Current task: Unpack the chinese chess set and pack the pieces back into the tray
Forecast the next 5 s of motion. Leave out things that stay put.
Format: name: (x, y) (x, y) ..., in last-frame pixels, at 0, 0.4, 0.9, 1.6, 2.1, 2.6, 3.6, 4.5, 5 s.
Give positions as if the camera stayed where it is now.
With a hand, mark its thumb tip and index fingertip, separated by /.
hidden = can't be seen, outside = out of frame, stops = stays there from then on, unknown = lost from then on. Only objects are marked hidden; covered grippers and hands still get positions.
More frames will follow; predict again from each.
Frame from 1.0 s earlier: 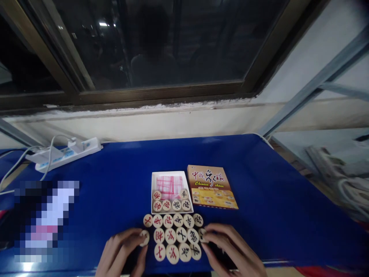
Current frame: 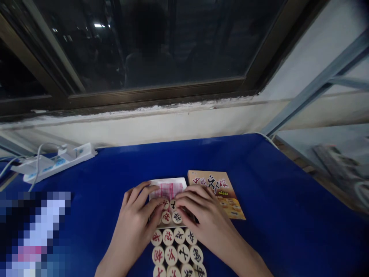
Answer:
round chess piece, red advisor character: (146, 237) (146, 237) (146, 237) (152, 209) (156, 191) (155, 190) (155, 191) (154, 195) (154, 195)
round chess piece, black character: (201, 236) (201, 236) (201, 236) (189, 206) (183, 191) stops
round chess piece, red advisor character: (160, 272) (160, 272) (160, 272) (160, 272) (160, 272) (160, 272) (160, 272) (160, 272) (156, 254)
round chess piece, black chariot character: (200, 271) (200, 271) (200, 271) (200, 271) (200, 271) (200, 271) (200, 271) (200, 271) (200, 258)
left hand: (158, 203)/(165, 201) (156, 205)/(165, 199) (146, 210)/(156, 200) unknown
right hand: (181, 205)/(178, 211) (189, 201)/(175, 190) (201, 209)/(187, 195) unknown

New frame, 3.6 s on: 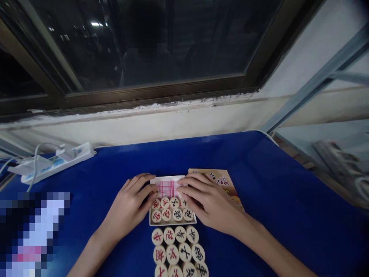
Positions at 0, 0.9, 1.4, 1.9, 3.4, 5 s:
round chess piece, red advisor character: (161, 272) (161, 272) (157, 253) (152, 233) (161, 190) (164, 193)
round chess piece, black chariot character: (202, 270) (202, 270) (201, 256) (201, 241) (176, 190) (174, 192)

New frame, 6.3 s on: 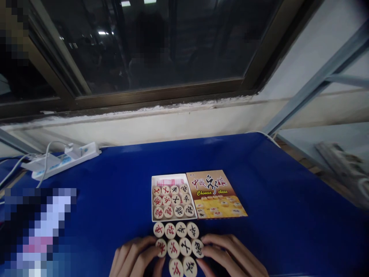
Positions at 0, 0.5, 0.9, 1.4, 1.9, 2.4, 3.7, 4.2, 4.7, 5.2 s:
round chess piece, red elephant character: (164, 235) (167, 225) (170, 190) (169, 197) (160, 184) (156, 183) stops
round chess piece, black elephant character: (198, 238) (198, 227) (180, 187) (180, 195) (181, 181) stops
round chess piece, red horse character: hidden hidden (160, 244) (160, 244) (160, 244) (160, 244) hidden hidden hidden (165, 183)
round chess piece, black soldier character: hidden hidden (196, 242) (196, 242) (196, 242) (196, 242) hidden hidden hidden (176, 185)

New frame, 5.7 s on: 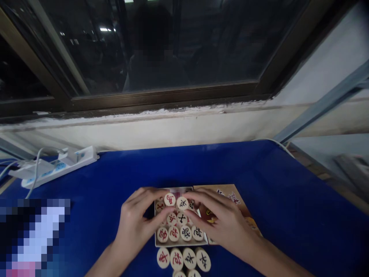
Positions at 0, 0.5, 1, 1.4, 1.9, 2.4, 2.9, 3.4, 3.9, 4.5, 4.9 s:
round chess piece, black soldier character: (182, 203) (180, 194) stops
round chess piece, red character: (163, 258) (163, 258) (163, 258) (163, 258) (163, 258) (163, 258) (161, 261) (175, 211) (176, 210) (174, 217) (172, 221)
round chess piece, black soldier character: (204, 260) (204, 260) (204, 260) (204, 260) (204, 260) (204, 260) (207, 263) (189, 210) (188, 208) (187, 216) (185, 221)
left hand: (171, 206)/(170, 194) (165, 196)/(168, 189) (165, 198)/(174, 191) (168, 202)/(177, 193) (158, 198)/(168, 191) (156, 272)/(155, 252) (154, 270)/(154, 254) (170, 218)/(172, 209) (173, 216)/(176, 205) (178, 223)/(175, 212) (181, 231)/(173, 217)
right hand: (189, 206)/(182, 197) (187, 195)/(180, 193) (188, 196)/(175, 196) (190, 197)/(177, 196) (197, 201)/(184, 199) (219, 276)/(207, 260) (216, 272)/(208, 258) (194, 218)/(189, 207) (194, 214)/(188, 205) (192, 220)/(187, 211) (192, 225)/(184, 216)

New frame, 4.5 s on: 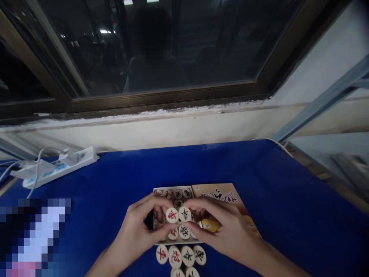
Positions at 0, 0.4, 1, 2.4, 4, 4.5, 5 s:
round chess piece, red character: (172, 215) (170, 219) (171, 214) (167, 211) (160, 231) stops
round chess piece, black soldier character: (185, 215) (183, 218) (184, 214) (184, 219) (195, 229) stops
round chess piece, red chariot character: (162, 254) (162, 254) (162, 254) (162, 254) (162, 254) (159, 259) (156, 265)
round chess piece, black chariot character: (200, 255) (200, 255) (200, 255) (200, 255) (200, 255) (204, 258) (208, 261)
left hand: (176, 221)/(173, 211) (179, 229)/(171, 216) (176, 225)/(173, 211) (173, 223)/(173, 209) (136, 246)/(148, 242) unknown
right hand: (190, 218)/(184, 209) (189, 223)/(182, 215) (188, 222)/(182, 212) (189, 227)/(184, 217) (223, 260)/(205, 259) unknown

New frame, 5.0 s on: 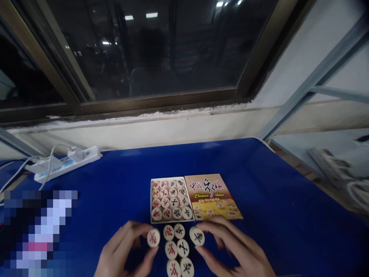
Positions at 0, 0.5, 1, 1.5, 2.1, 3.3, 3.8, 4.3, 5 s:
round chess piece, red chariot character: (153, 238) (166, 191) (168, 196) (168, 198) (166, 202) (167, 214) stops
round chess piece, black chariot character: (197, 236) (176, 192) (179, 195) (180, 199) (178, 203) (177, 213) stops
round chess piece, red soldier character: (174, 269) (174, 269) (174, 269) (174, 269) (174, 269) (174, 269) (172, 257) (170, 240) (167, 195)
round chess piece, black soldier character: (187, 268) (187, 268) (187, 268) (187, 268) (187, 268) (187, 268) (186, 255) (185, 237) (177, 194)
left hand: (153, 239)/(157, 231) (166, 195)/(166, 187) (168, 201)/(169, 190) (166, 203)/(170, 192) (164, 208)/(168, 199) unknown
right hand: (203, 239)/(195, 227) (180, 196)/(178, 190) (184, 196)/(177, 189) (182, 202)/(176, 192) (179, 206)/(174, 198) unknown

